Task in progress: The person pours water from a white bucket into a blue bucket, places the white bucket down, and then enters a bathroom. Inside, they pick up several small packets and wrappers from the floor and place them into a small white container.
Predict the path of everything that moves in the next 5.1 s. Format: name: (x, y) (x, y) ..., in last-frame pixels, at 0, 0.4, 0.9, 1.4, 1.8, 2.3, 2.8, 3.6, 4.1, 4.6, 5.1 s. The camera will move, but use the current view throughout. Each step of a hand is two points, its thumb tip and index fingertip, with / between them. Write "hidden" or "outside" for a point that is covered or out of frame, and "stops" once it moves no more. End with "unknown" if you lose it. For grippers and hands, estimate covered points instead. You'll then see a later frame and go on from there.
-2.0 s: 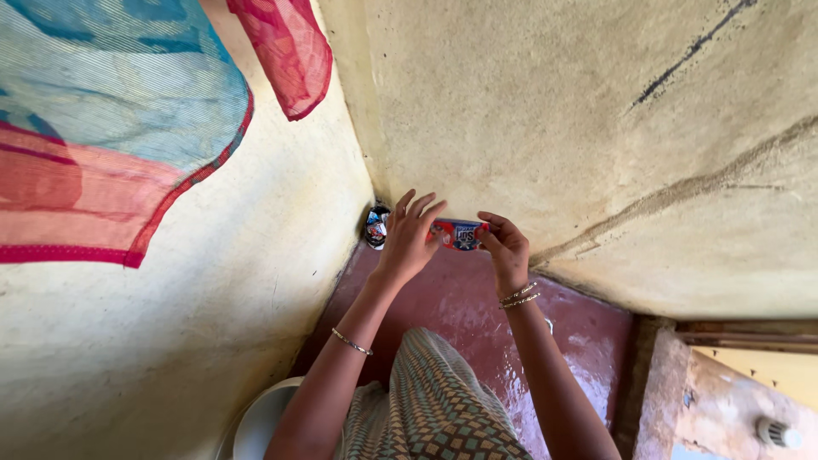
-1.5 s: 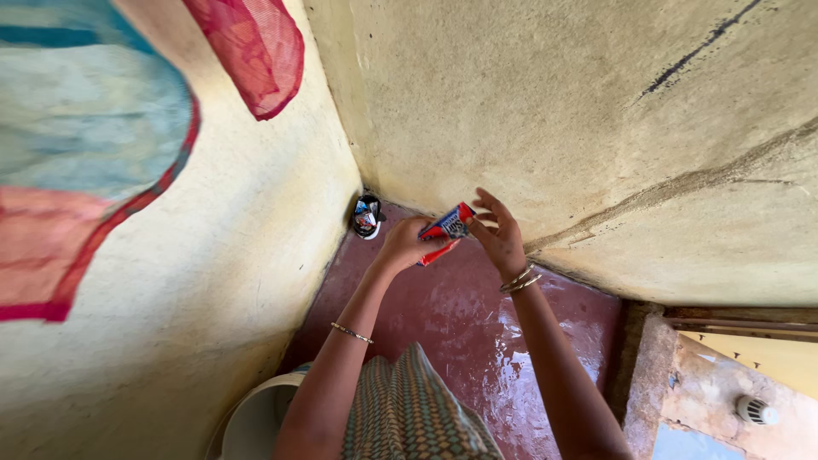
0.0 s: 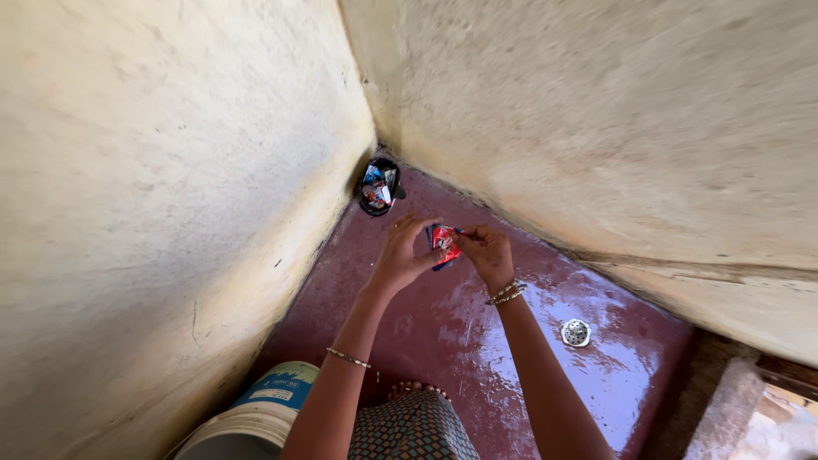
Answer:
red and blue detergent wrapper: (444, 244) (397, 221) (365, 192) (372, 192) (376, 196) (376, 196) (376, 196) hidden hidden hidden hidden
left hand: (442, 255)/(436, 220) (396, 227)/(378, 234) (387, 219)/(372, 200) (402, 212)/(381, 193) (409, 213)/(378, 193) (438, 231)/(400, 195) (552, 328)/(529, 235) outside outside outside outside
right hand: (457, 236)/(457, 232) (452, 235)/(454, 228) (438, 244)/(440, 237) (439, 240)/(440, 233) (453, 240)/(454, 234) (504, 238)/(506, 228) (628, 295)/(626, 276) outside outside outside outside

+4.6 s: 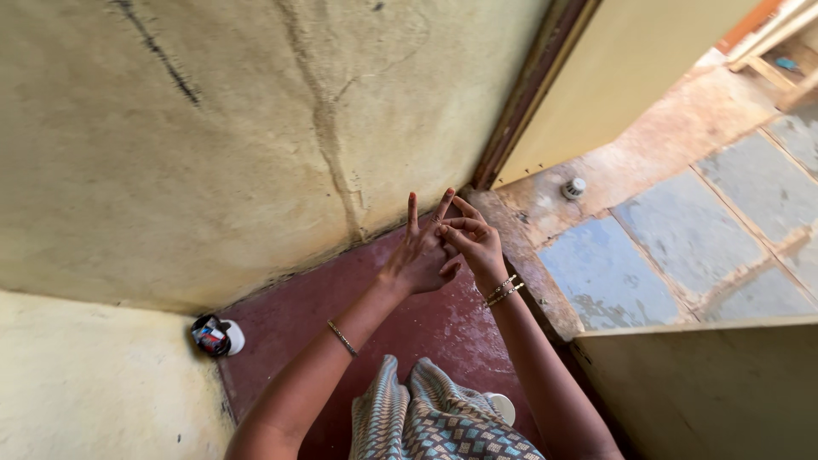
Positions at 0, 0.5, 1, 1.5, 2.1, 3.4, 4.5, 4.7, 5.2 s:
left hand: (452, 263)/(437, 260) (470, 262)/(479, 241) (442, 284)/(459, 258) (499, 334)/(522, 313) (613, 432)/(639, 412) (590, 430)/(613, 407) (546, 412)/(568, 395) (538, 405)/(558, 388) (521, 391)/(538, 371)
right hand: (444, 226)/(440, 226) (495, 233)/(497, 233) (505, 296)/(508, 302) (563, 377)/(565, 384) outside outside (535, 426)/(552, 432) stops

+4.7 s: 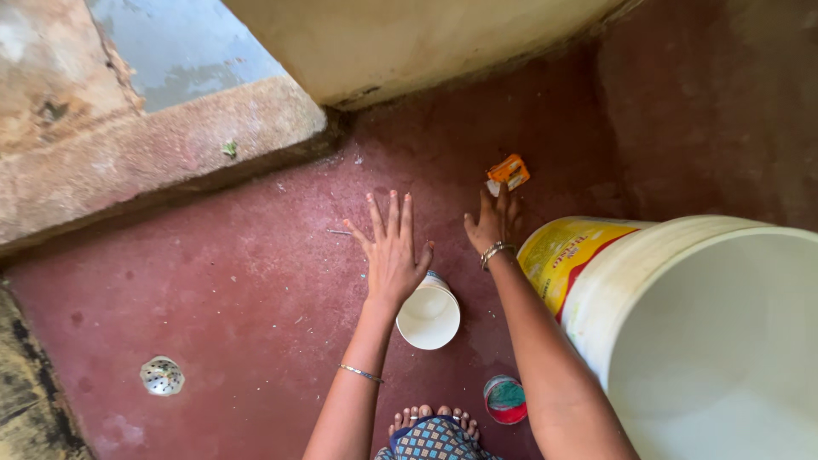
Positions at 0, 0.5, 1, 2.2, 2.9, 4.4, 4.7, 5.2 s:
orange soap wrapper: (507, 174) (509, 179) (499, 214) hidden hidden hidden hidden hidden
left hand: (429, 245)/(404, 196) (400, 259)/(369, 218) (403, 296)/(354, 240) unknown
right hand: (466, 217)/(483, 187) (469, 209)/(488, 180) (464, 279)/(474, 236) unknown

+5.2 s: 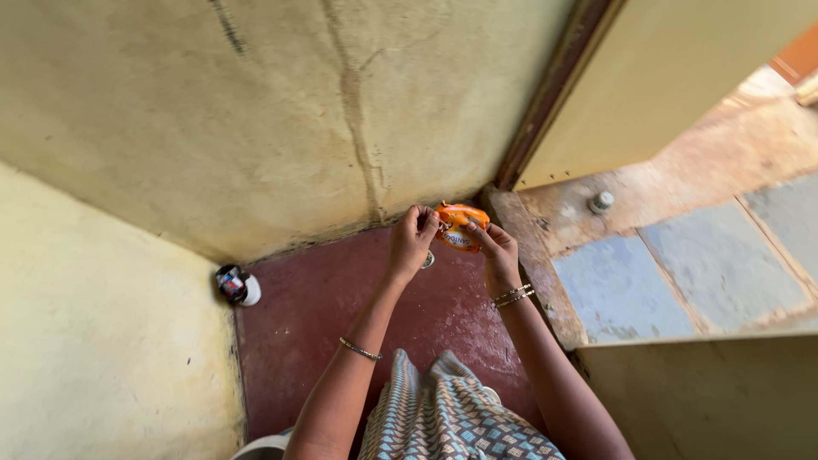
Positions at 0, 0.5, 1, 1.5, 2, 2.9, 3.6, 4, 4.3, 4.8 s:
orange soap wrapper: (461, 226) (383, 216) (322, 221) (297, 223) (317, 206) (338, 193) (328, 200) (315, 203) (305, 208) (304, 210)
left hand: (437, 213)/(434, 218) (363, 223)/(360, 216) (295, 227)/(290, 227) (265, 232)/(263, 233) (277, 210)/(284, 214) (311, 201)/(316, 205) (300, 209)/(310, 216) (299, 213)/(298, 216) (291, 222)/(292, 223) (281, 221)/(278, 226)
right hand: (473, 226)/(469, 220) (401, 210)/(395, 207) (341, 215)/(337, 213) (313, 216)/(309, 216) (334, 195)/(331, 199) (355, 184)/(350, 187) (341, 190)/(336, 194) (330, 198)/(321, 197) (327, 202)/(321, 198) (322, 204)/(316, 172)

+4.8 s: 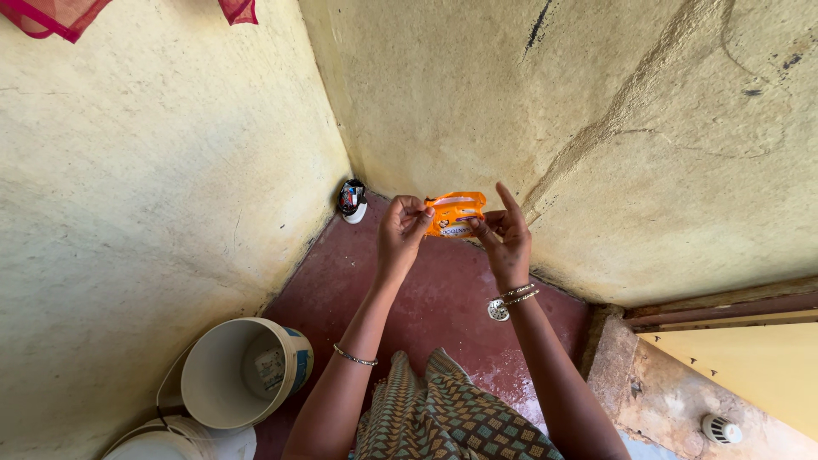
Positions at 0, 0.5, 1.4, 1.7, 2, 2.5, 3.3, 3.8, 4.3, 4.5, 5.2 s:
orange soap wrapper: (455, 215) (451, 220) (455, 195) (427, 200) (401, 199) (374, 201) (376, 192) (397, 178) (386, 172) (384, 170) (375, 197)
left hand: (431, 209)/(425, 208) (437, 210)/(436, 196) (406, 196)/(406, 189) (425, 218)/(405, 178) (383, 196)/(381, 192) (353, 196)/(351, 196) (357, 185)/(358, 186) (325, 189)/(323, 183) (329, 191)/(327, 186) (334, 195)/(327, 187) (354, 228)/(345, 215)
right hand: (474, 223)/(493, 193) (474, 221)/(476, 211) (480, 203)/(476, 204) (458, 204)/(454, 203) (438, 194)/(419, 206) (393, 198)/(390, 200) (393, 193)/(399, 176) (416, 177)/(416, 173) (403, 178)/(403, 172) (397, 181)/(396, 174) (381, 209)/(380, 200)

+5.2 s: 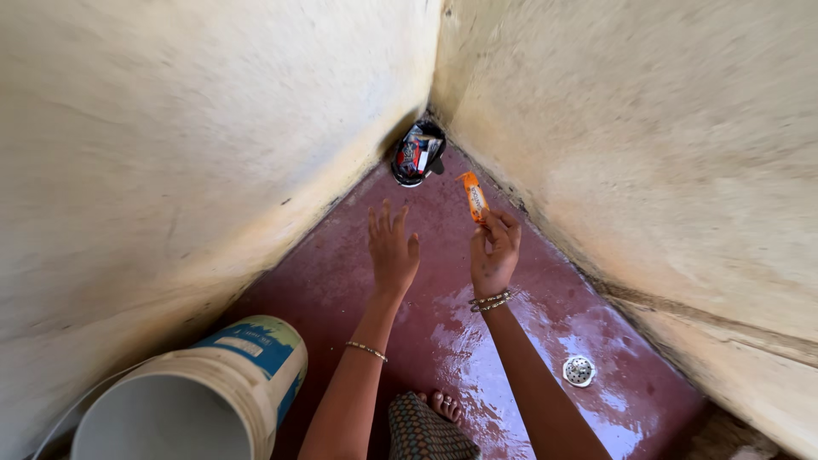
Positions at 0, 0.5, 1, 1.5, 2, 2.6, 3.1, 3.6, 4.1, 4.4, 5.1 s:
red and blue detergent wrapper: (410, 155) (410, 155) (432, 184) (508, 247) (530, 261) (605, 313) outside outside outside outside outside
orange soap wrapper: (474, 198) (465, 207) (484, 235) (563, 270) (582, 307) (640, 384) outside outside outside outside outside
small white container with black liner: (418, 153) (417, 149) (440, 183) (509, 250) (526, 262) (594, 315) (758, 453) outside outside outside outside
left hand: (416, 236)/(406, 208) (418, 213)/(413, 189) (434, 241)/(423, 219) (475, 298)/(467, 271) (500, 310)/(492, 283) (550, 348)/(540, 328) (700, 438)/(681, 431) outside outside outside outside
right hand: (480, 228)/(484, 209) (468, 236)/(472, 219) (487, 264)/(491, 246) (563, 306)/(573, 287) (578, 334)/(588, 322) (630, 411)/(642, 403) outside outside outside outside outside

